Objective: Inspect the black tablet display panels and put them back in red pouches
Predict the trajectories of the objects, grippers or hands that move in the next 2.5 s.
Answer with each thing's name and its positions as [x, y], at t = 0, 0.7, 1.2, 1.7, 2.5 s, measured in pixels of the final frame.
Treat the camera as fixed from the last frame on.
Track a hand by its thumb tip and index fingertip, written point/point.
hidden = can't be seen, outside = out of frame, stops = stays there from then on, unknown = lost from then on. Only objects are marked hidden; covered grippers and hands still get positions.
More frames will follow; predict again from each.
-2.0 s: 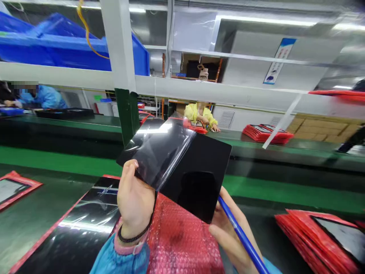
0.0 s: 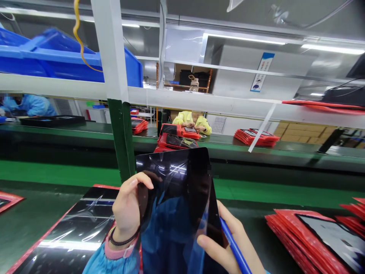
black tablet display panel: [178, 217] [181, 215] [192, 217] [219, 228] [221, 225]
blue pen: [235, 247] [232, 232] [285, 250] [312, 236] [276, 213]
left hand: [138, 180]/[149, 190] [154, 190]/[161, 193] [160, 210]/[173, 211] [186, 228]/[156, 188] [194, 244]/[196, 210]
right hand: [198, 236]/[199, 196] [201, 239]/[206, 224] [225, 225]/[237, 220] [249, 211]/[258, 224] [244, 203]/[274, 208]

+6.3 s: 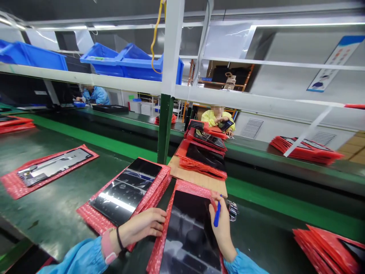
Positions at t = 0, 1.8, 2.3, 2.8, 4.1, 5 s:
black tablet display panel: [191, 236] [140, 213] [125, 190] [131, 184] stops
black tablet display panel: hidden [192, 235] [192, 235] [192, 235] [196, 233] [223, 180]
red bubble-wrap pouch: [188, 232] [144, 213] [129, 194] [136, 185] stops
blue pen: [217, 213] [248, 234] [242, 229] [258, 247] [239, 249] [320, 234]
left hand: [167, 220]/[166, 215] [146, 182]/[150, 178] [129, 167]/[133, 165] [135, 167]/[133, 156] [197, 221]/[194, 212] [214, 161]/[212, 155]
right hand: [210, 203]/[212, 198] [242, 221]/[238, 213] [240, 224]/[233, 209] [249, 225]/[232, 218] [214, 233]/[221, 251] [275, 189]/[263, 182]

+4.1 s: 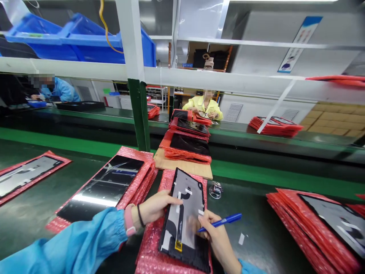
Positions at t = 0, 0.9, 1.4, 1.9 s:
black tablet display panel: [185, 217] [205, 164] [202, 171] [207, 173]
blue pen: [221, 222] [283, 197] [277, 199] [269, 195]
left hand: [181, 207]/[180, 199] [192, 146]/[191, 141] [191, 150]/[189, 142] [192, 153]/[194, 143]
right hand: [199, 214]/[207, 228] [248, 165]/[238, 160] [227, 167]/[234, 183] [229, 167]/[234, 182]

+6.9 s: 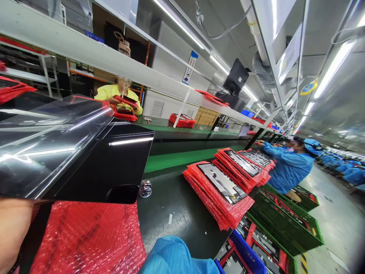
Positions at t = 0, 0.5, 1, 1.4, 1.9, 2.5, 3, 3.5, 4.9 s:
black tablet display panel: hidden hidden [69, 155] [44, 149] [47, 149] [51, 152] [68, 181] [59, 182] [74, 196]
blue pen: hidden hidden [173, 179] [132, 185] [130, 187] [140, 185] [157, 189] [165, 187] [138, 193]

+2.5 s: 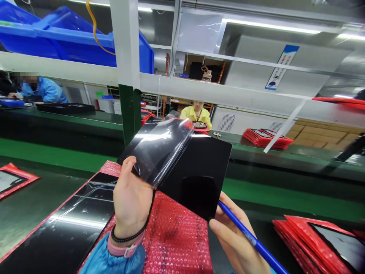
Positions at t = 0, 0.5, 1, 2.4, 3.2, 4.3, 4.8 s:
black tablet display panel: [177, 167] [180, 191] [173, 188] [188, 211] [197, 214] [224, 213] [226, 213]
blue pen: [251, 237] [267, 253] [280, 257] [242, 242] [283, 257] [285, 214] [281, 208]
right hand: [214, 218]/[212, 190] [222, 219]/[218, 212] [232, 216]/[224, 216] [204, 224]/[240, 199] [224, 219]/[241, 240] [253, 199]/[283, 192] [251, 197]/[276, 193]

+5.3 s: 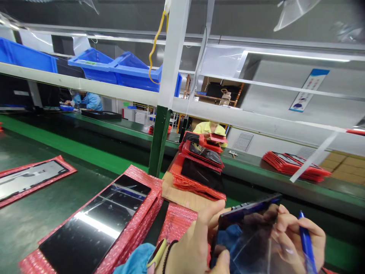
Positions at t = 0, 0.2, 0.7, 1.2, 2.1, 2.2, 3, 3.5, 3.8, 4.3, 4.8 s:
black tablet display panel: [248, 240] [246, 237] [240, 233] [231, 236] [228, 243] [228, 244] outside outside outside [93, 229] [101, 229]
red bubble-wrap pouch: [176, 225] [176, 225] [176, 225] [176, 225] [176, 225] [176, 225] [176, 225] [176, 225] outside [97, 237] [103, 237]
blue pen: [306, 244] [303, 242] [298, 240] [295, 241] [296, 242] [294, 243] outside outside outside outside outside
left hand: [223, 262]/[217, 205] [226, 261]/[213, 195] [224, 240]/[215, 191] [204, 203]/[202, 174] [202, 185]/[199, 169] [203, 187]/[200, 171] outside/[152, 250] outside/[160, 265] outside/[187, 255] [96, 203]/[109, 198] [106, 196]/[108, 185]
right hand: [275, 224]/[299, 223] [270, 221]/[295, 218] [272, 217]/[283, 210] [261, 214]/[272, 212] [258, 213]/[263, 205] [256, 212]/[262, 206] [214, 250]/[219, 245] [216, 257]/[216, 248] [225, 258]/[212, 245] [271, 268]/[254, 266] [249, 254]/[242, 244]

